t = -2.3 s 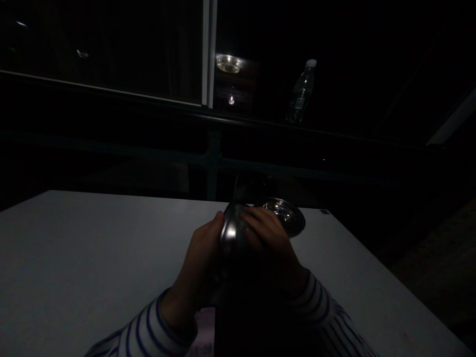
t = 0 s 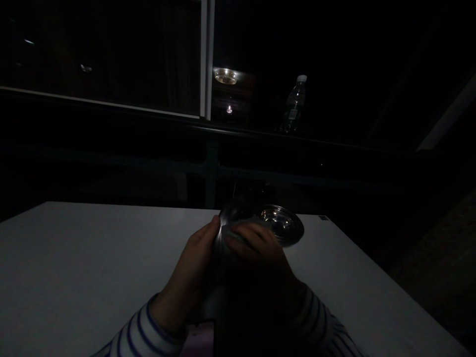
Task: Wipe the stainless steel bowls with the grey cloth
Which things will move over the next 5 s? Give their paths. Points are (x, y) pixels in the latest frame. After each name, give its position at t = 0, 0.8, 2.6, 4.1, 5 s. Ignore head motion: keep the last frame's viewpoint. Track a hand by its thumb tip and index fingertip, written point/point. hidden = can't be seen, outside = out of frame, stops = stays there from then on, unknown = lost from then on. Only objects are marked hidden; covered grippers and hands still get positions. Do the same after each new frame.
stainless steel bowl: (235, 238) (236, 232) hidden (239, 254) (237, 254)
grey cloth: (241, 226) (249, 230) (245, 229) (248, 226) (257, 233)
right hand: (232, 256)/(223, 239) (239, 273)/(229, 258) (242, 252)/(235, 239) (240, 253)/(233, 240) (227, 269)/(221, 257)

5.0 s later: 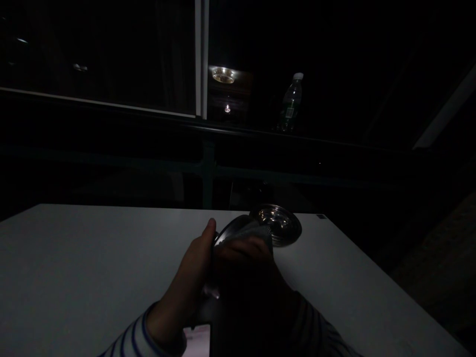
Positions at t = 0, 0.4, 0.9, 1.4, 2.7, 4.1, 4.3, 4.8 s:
stainless steel bowl: (232, 256) (236, 258) (237, 256) (231, 250) (236, 249) (228, 252) (226, 259) (222, 266)
grey cloth: (253, 234) (252, 231) (251, 230) (246, 231) (245, 226) (251, 241) (253, 222) (252, 225)
left hand: (223, 221)/(225, 251) (216, 218)/(223, 246) (217, 222)/(224, 241) (215, 222)/(224, 240) (225, 223)/(225, 250) (213, 217)/(218, 235) (218, 219)/(223, 238) (219, 222)/(224, 238)
right hand: (223, 271)/(216, 259) (256, 234)/(245, 224) (253, 237)/(242, 226) (227, 265)/(220, 250) (247, 245)/(237, 227) (254, 246)/(242, 224) (241, 256)/(228, 237) (235, 261)/(222, 245)

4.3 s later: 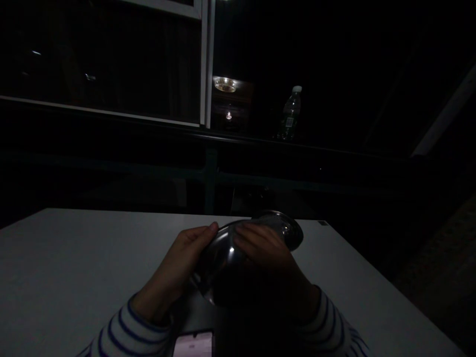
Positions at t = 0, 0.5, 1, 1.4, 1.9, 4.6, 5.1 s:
stainless steel bowl: (229, 264) (224, 271) (226, 270) (224, 255) (227, 254) (229, 245) (229, 246)
grey cloth: (254, 228) (254, 231) (255, 231) (247, 241) (256, 239) (270, 249) (268, 254)
left hand: (221, 225)/(226, 243) (222, 227)/(227, 244) (221, 227)/(225, 245) (207, 220)/(213, 228) (206, 221)/(213, 222) (206, 217)/(215, 223) unknown
right hand: (243, 262)/(230, 243) (237, 266)/(225, 250) (238, 263)/(224, 247) (255, 248)/(243, 225) (260, 240)/(248, 217) (263, 282)/(252, 266) (259, 283)/(245, 270)

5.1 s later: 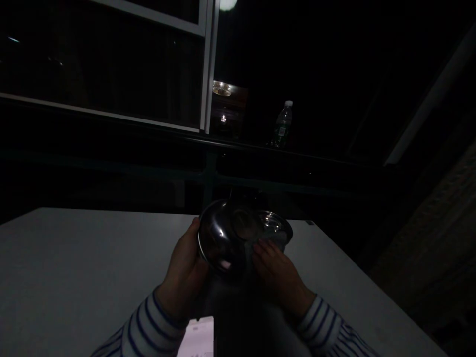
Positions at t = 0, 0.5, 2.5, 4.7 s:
stainless steel bowl: (231, 238) (232, 238) (227, 255) hidden
grey cloth: (263, 246) (257, 247) (225, 247) (252, 217)
right hand: (255, 271)/(243, 260) (243, 280)/(229, 268) (226, 250)/(221, 225) (262, 227)/(258, 213)

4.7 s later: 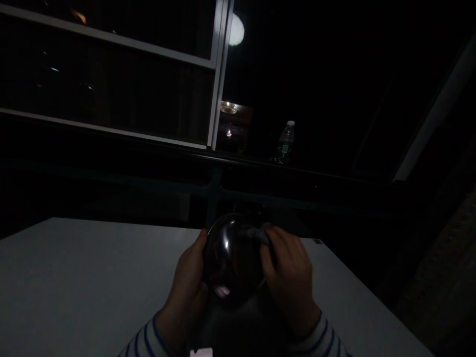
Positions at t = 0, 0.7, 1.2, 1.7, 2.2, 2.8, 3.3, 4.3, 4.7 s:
stainless steel bowl: hidden (232, 262) (229, 270) (227, 263) (228, 270) (233, 263) (236, 270) (233, 276) (233, 275)
grey cloth: (257, 236) (235, 254) (233, 252) (229, 257) (233, 252) (236, 259) (240, 263) (235, 254) (235, 253)
right hand: (268, 247)/(264, 232) (226, 278)/(217, 265) (235, 271)/(227, 257) (236, 273)/(226, 258) (237, 269)/(229, 255) (231, 283)/(221, 271) (229, 286)/(220, 276) (239, 271)/(232, 256) (238, 270)/(232, 255)

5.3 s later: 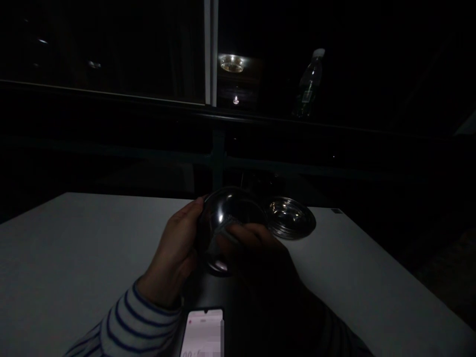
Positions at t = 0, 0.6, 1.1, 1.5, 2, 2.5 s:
stainless steel bowl: (234, 228) (234, 224) (221, 208) (213, 204) (219, 208) (223, 207)
grey cloth: (226, 234) (227, 230) (223, 229) (230, 225) (227, 226) (227, 231)
left hand: (212, 205)/(218, 199) (204, 202)/(211, 195) (190, 198)/(199, 194) (183, 196)/(192, 188) (186, 197)/(196, 192) (184, 192)/(193, 190)

